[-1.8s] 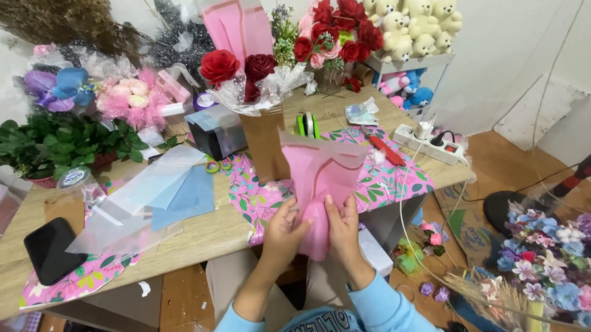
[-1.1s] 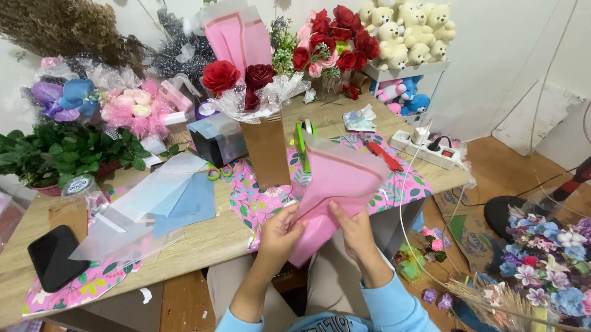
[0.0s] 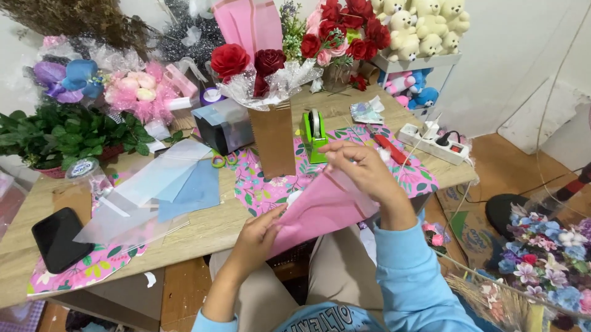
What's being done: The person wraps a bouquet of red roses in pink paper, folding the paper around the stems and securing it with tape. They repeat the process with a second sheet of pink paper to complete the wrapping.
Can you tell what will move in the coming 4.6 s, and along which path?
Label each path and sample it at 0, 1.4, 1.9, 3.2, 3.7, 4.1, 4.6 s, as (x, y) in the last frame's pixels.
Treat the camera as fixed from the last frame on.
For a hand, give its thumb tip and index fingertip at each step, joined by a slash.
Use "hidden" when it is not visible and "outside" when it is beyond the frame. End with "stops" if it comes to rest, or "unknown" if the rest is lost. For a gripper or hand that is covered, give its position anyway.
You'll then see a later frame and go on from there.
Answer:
pink wrapping paper sheet: (325, 207) (255, 166) (266, 165) (305, 169) (330, 170) (315, 177) (330, 168)
left hand: (279, 226)/(284, 206) (269, 196)/(264, 182) (270, 200)/(266, 188) (294, 204)/(295, 198) (301, 205)/(299, 200) (323, 198)/(315, 162) (292, 210)/(288, 195)
right hand: (328, 157)/(324, 171) (291, 250)/(304, 215) (343, 201)/(329, 196) (310, 212)/(309, 200) (317, 213)/(317, 210) (313, 225)/(315, 224) (325, 209)/(324, 193)

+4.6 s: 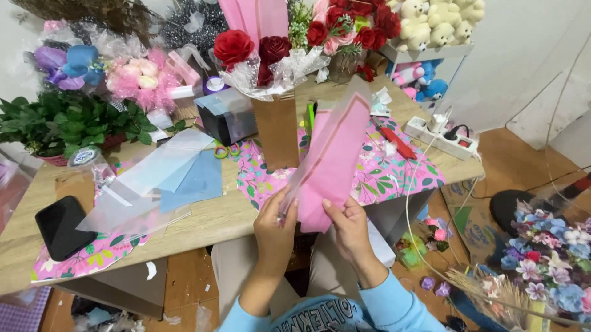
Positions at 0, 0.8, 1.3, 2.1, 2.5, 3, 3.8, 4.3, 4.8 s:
pink wrapping paper sheet: (332, 161) (343, 154) (348, 151) (368, 17) (317, 21) (327, 31) (355, 29) (341, 79) (356, 91)
red rose bouquet in cardboard holder: (271, 94) (271, 94) (271, 94) (262, 78) (275, 86) (272, 93) (295, 139) (293, 190) (297, 207)
left hand: (293, 204)/(289, 188) (320, 211)/(319, 201) (320, 206)/(322, 200) (280, 121)/(242, 96) (285, 117)/(263, 89) (284, 126)/(267, 100) (306, 175)/(292, 148) (316, 215)/(304, 186) (321, 227)/(313, 200)
right hand: (326, 203)/(326, 187) (327, 208)/(326, 206) (334, 206)/(331, 194) (336, 74)/(340, 69) (313, 95)/(318, 89) (306, 112)/(313, 101) (327, 160)/(333, 132) (327, 223)/(325, 175) (322, 229)/(320, 206)

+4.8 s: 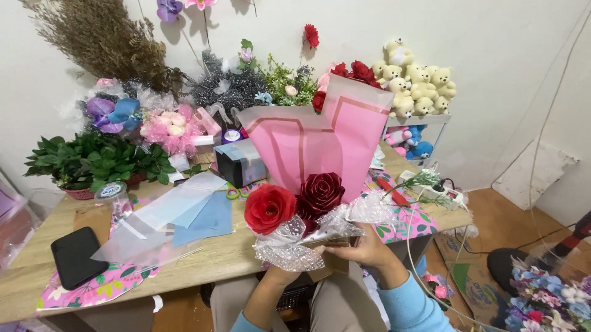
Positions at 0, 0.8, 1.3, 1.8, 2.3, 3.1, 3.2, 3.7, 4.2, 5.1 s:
pink wrapping paper sheet: (356, 138) (349, 153) (292, 203) (279, 193) (260, 201) (279, 195) (280, 195) (283, 199) stops
red rose bouquet in cardboard holder: (312, 219) (303, 227) (342, 214) (347, 200) (340, 194) (350, 194) (352, 193) (354, 198) stops
left hand: (325, 256)/(317, 232) (319, 273)/(316, 253) (357, 272)/(344, 278) (324, 202)/(325, 205) (308, 204)/(310, 204) (320, 203)/(325, 195) (321, 202)/(327, 194) (322, 207)/(328, 196) (330, 212)/(330, 203) (332, 208)/(330, 203)
right hand: (327, 255)/(325, 233) (340, 250)/(348, 251) (336, 222)/(328, 212) (317, 217)/(319, 206) (309, 214)/(306, 208) (325, 210)/(323, 198) (328, 209)/(325, 198) (339, 213)/(326, 197) (344, 212)/(340, 209) (337, 214)/(333, 203)

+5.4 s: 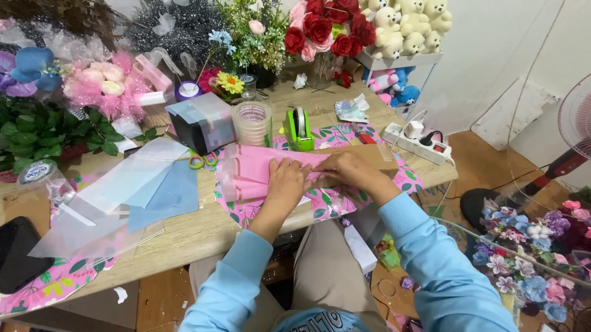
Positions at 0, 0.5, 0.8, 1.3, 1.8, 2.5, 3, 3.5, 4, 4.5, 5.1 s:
right hand: (321, 178)/(316, 170) (313, 167)/(320, 170) (322, 175)/(317, 173) (316, 138)/(318, 140) (308, 137)/(317, 141) (312, 136)/(320, 139) (323, 185)/(324, 189) (319, 195)/(318, 196) (316, 190)/(322, 194) (305, 144)/(317, 144) (308, 155)/(318, 150)

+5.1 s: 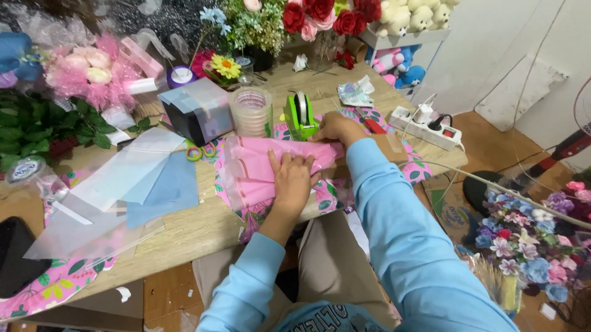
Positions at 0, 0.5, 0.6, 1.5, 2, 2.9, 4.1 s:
right hand: (311, 143)/(321, 136) (312, 140)/(319, 136) (310, 142)/(318, 138) (315, 143)/(318, 143) (315, 138)/(312, 143) (318, 169)/(318, 138) (316, 178)/(319, 135)

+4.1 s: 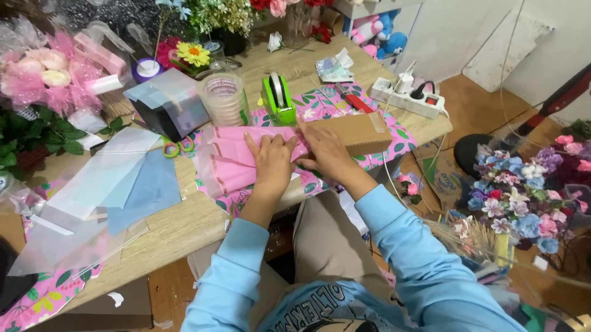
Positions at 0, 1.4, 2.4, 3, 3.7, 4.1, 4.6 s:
pink wrapping paper sheet: (242, 157) (240, 156) (225, 157) (232, 158) stops
red rose bouquet in cardboard holder: (328, 138) (327, 138) (312, 136) (314, 140) stops
right hand: (299, 163)/(297, 119) (320, 139)/(310, 131) (310, 160)/(305, 112) (287, 104)/(295, 109) (287, 105)/(298, 108) (303, 145)/(306, 150) (305, 162)/(305, 164)

